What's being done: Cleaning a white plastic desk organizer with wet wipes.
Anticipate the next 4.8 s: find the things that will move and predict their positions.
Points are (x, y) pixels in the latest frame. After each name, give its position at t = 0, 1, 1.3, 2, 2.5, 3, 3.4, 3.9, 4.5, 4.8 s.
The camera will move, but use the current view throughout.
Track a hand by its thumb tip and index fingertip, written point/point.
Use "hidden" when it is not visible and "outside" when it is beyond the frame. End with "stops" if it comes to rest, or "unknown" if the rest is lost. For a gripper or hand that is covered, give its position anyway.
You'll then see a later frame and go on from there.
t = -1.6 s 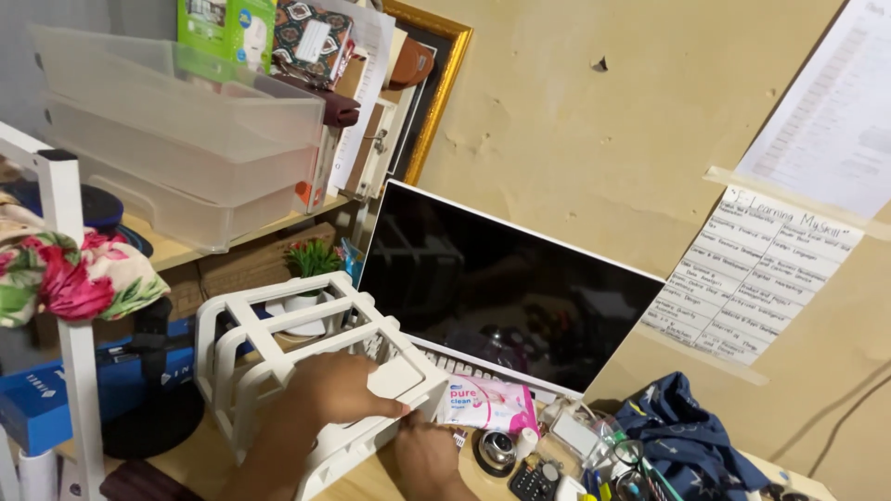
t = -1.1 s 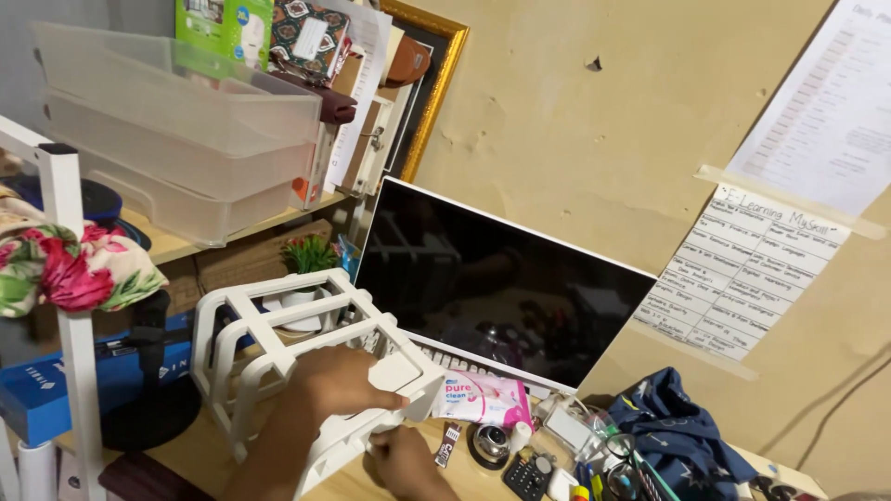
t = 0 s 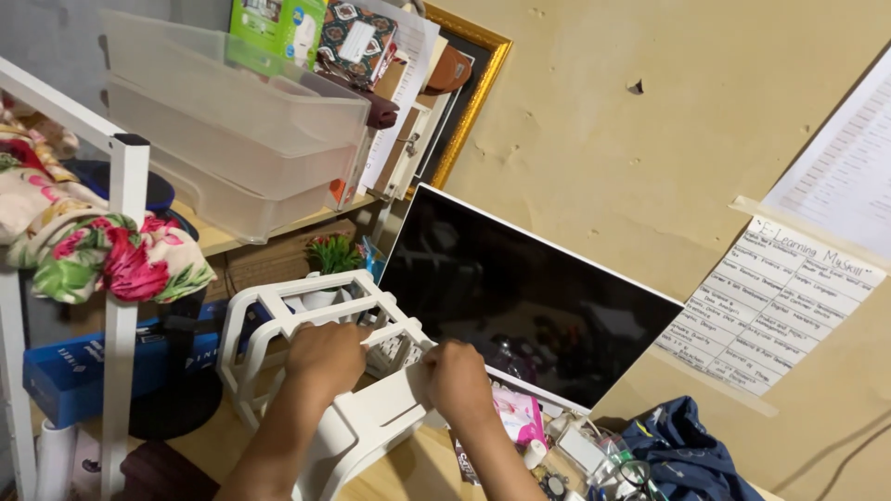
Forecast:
white plastic desk organizer frame: (334, 379) (338, 380) (337, 378) (338, 379) (339, 374) (338, 375) (343, 375) (336, 371) (338, 364) (377, 367)
crumpled white wet wipe: (422, 369) (384, 421) (407, 404) (357, 399) (399, 391) (412, 371) (363, 391) (393, 409) (479, 363) (509, 372)
left hand: (361, 347)/(369, 343) (365, 349)/(369, 340) (363, 348)/(368, 337) (363, 350)/(367, 343) (364, 346)/(369, 338) (366, 350)/(368, 338) (366, 350)/(369, 338) (368, 349)/(370, 335) (367, 348)/(372, 336) (404, 365)/(391, 352)
right hand: (434, 368)/(423, 358) (399, 418)/(384, 415) (424, 405)/(412, 398) (382, 398)/(373, 389) (410, 392)/(405, 381) (424, 385)/(415, 376) (379, 395)/(367, 386) (406, 409)/(394, 403) (484, 366)/(477, 360) (518, 375)/(513, 359)

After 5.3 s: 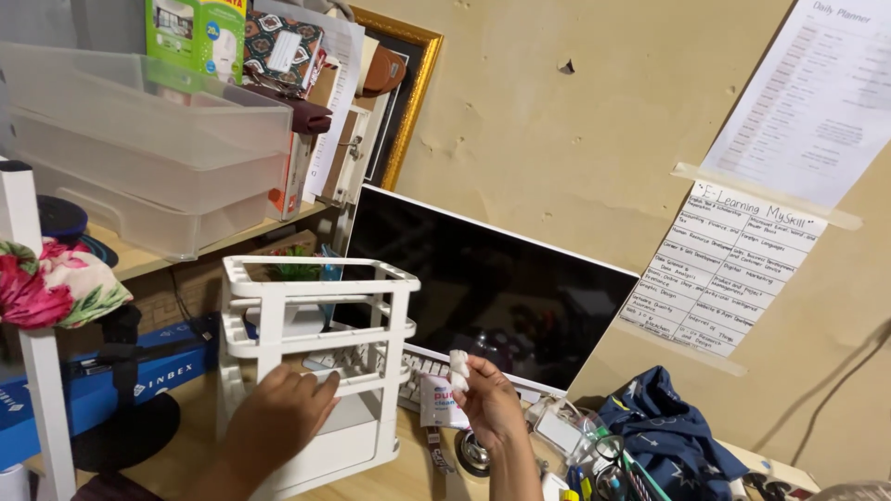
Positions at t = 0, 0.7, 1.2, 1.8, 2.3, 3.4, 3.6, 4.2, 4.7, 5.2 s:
white plastic desk organizer frame: (317, 373) (339, 358) (353, 351) (351, 347) (349, 348) (353, 345) stops
crumpled white wet wipe: (458, 369) (466, 357) (426, 348) (428, 339) (435, 333) (413, 382) (398, 411) (414, 419) (383, 449) (385, 442)
left hand: (335, 402)/(334, 374) (391, 345)/(393, 311) (447, 309)/(407, 345) (438, 322)/(415, 342) (434, 321)/(414, 338) (435, 322)/(412, 340) (434, 321)/(412, 339) (437, 320)/(411, 339) (439, 323)/(417, 340) (438, 322)/(419, 338)
right hand: (469, 366)/(466, 357) (479, 357)/(475, 352) (439, 368)/(429, 347) (439, 361)/(425, 341) (443, 353)/(431, 334) (423, 399)/(417, 383) (419, 435)/(401, 408) (429, 433)/(421, 419) (387, 472)/(389, 457) (392, 469)/(390, 455)

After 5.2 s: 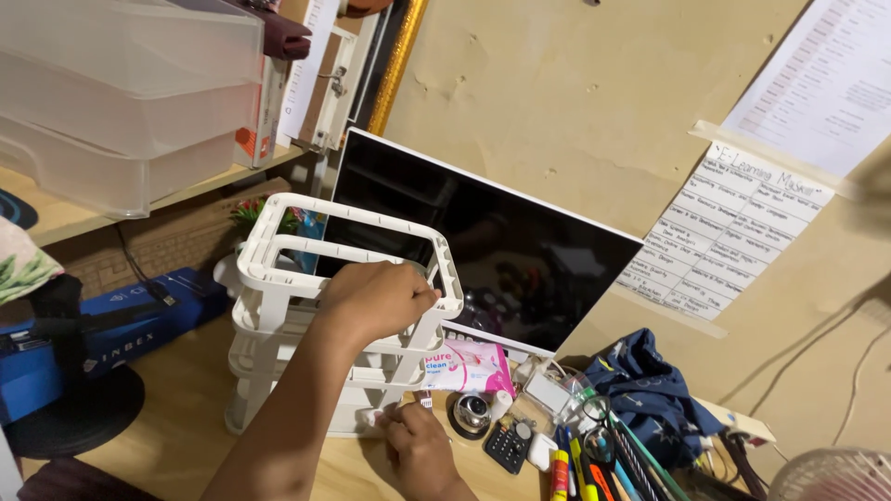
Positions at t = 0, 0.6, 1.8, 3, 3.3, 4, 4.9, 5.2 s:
crumpled white wet wipe: (372, 416) (395, 398) (296, 372) (242, 290) (253, 295) (258, 328) (252, 358) (256, 380)
left hand: (436, 296)/(414, 312) (255, 316)/(221, 283) (287, 311)/(278, 305) (231, 306)/(265, 288) (242, 310)/(268, 302) (241, 299)/(266, 300) (285, 304)/(275, 307) (291, 304)/(269, 315)
right hand: (381, 442)/(378, 429) (412, 415)/(401, 395) (306, 387)/(296, 383) (268, 310)/(254, 288) (284, 326)/(256, 305) (270, 337)/(253, 322) (276, 363)/(258, 348) (268, 392)/(259, 379)

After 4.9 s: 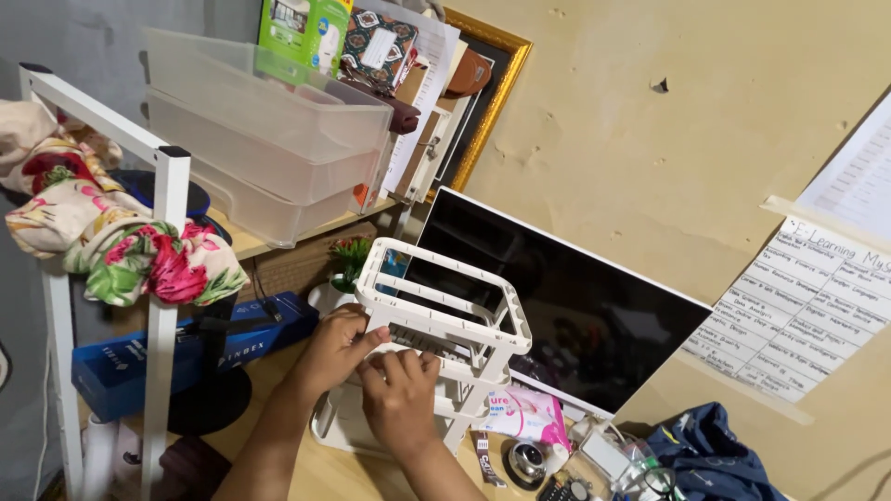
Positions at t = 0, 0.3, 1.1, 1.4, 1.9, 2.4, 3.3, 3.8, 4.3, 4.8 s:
white plastic desk organizer frame: (420, 355) (423, 355) (427, 355) (423, 351) (432, 391) (422, 384) (408, 352) (413, 347) (410, 340) (410, 340)
crumpled white wet wipe: (358, 373) (356, 393) (342, 432) (395, 431) (548, 406) (530, 398) (490, 398) (469, 418) (485, 392) (452, 381)
left hand: (387, 332)/(377, 334) (391, 332)/(371, 340) (394, 336)/(375, 342) (395, 350)/(383, 336) (363, 317)/(369, 314) (346, 302)/(352, 301) (420, 350)/(404, 349) (431, 342)/(422, 333) (409, 340)/(407, 336) (411, 338)/(407, 338)
right hand: (375, 381)/(364, 365) (364, 406)/(359, 393) (333, 449)/(341, 433) (405, 450)/(401, 441) (545, 411)/(547, 404) (531, 403)/(519, 390) (512, 399)/(504, 397) (480, 424)/(456, 421) (494, 400)/(473, 400) (457, 396)/(450, 378)

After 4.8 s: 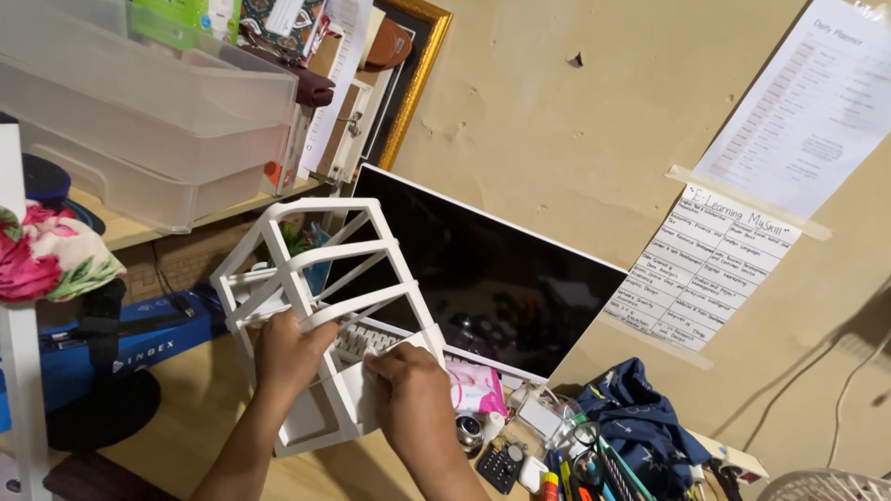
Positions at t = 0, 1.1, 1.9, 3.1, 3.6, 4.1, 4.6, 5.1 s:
crumpled white wet wipe: (370, 362) (358, 370) (408, 344) (347, 422) (318, 317) (378, 296) (405, 292) (412, 293)
left hand: (330, 324)/(326, 324) (328, 321)/(323, 321) (325, 321)/(326, 322) (335, 325)/(329, 324) (301, 314)/(310, 334) (333, 310)/(303, 352) (334, 313)/(319, 350) (334, 313)/(312, 355)
right hand: (376, 377)/(367, 359) (372, 386)/(356, 370) (415, 347)/(408, 337) (379, 411)/(362, 408) (355, 333)/(332, 307) (392, 307)/(377, 292) (414, 295)/(403, 281) (425, 295)/(413, 280)

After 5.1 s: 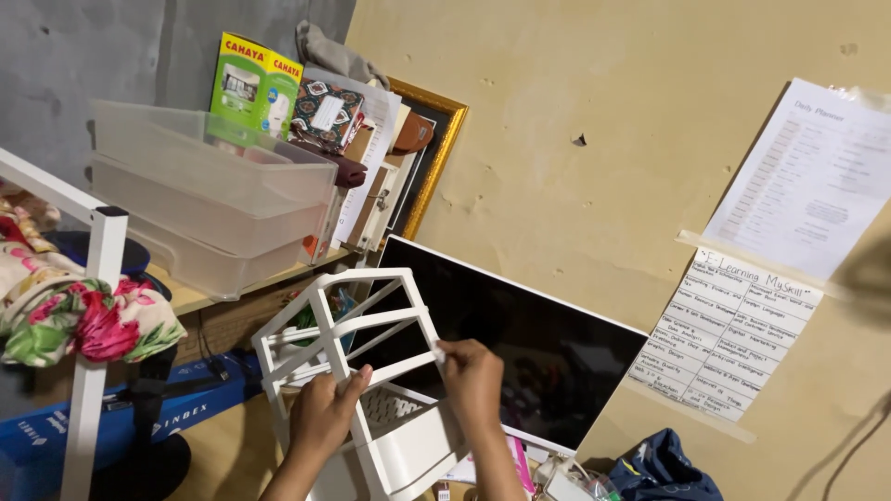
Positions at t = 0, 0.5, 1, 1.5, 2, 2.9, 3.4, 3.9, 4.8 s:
white plastic desk organizer frame: (359, 390) (362, 390) (347, 390) (339, 405) (341, 404) (336, 408) (336, 399) (330, 388) (339, 414)
crumpled white wet wipe: (440, 352) (333, 326) (384, 315) (407, 319) (398, 345) (370, 351) (396, 412) (390, 374) (400, 402)
left hand: (368, 370)/(346, 411) (372, 380)/(347, 406) (358, 368)/(344, 401) (329, 414)/(320, 421) (300, 403)/(283, 425) (289, 405)/(277, 426) (279, 377)/(285, 398) (279, 368)/(289, 376) (280, 382)/(236, 361)
right hand: (452, 354)/(441, 339) (361, 330)/(345, 312) (391, 319)/(391, 308) (409, 328)/(405, 319) (400, 350)/(400, 341) (377, 361)/(376, 348) (408, 418)/(401, 399) (399, 378)/(398, 364) (398, 403)/(415, 381)

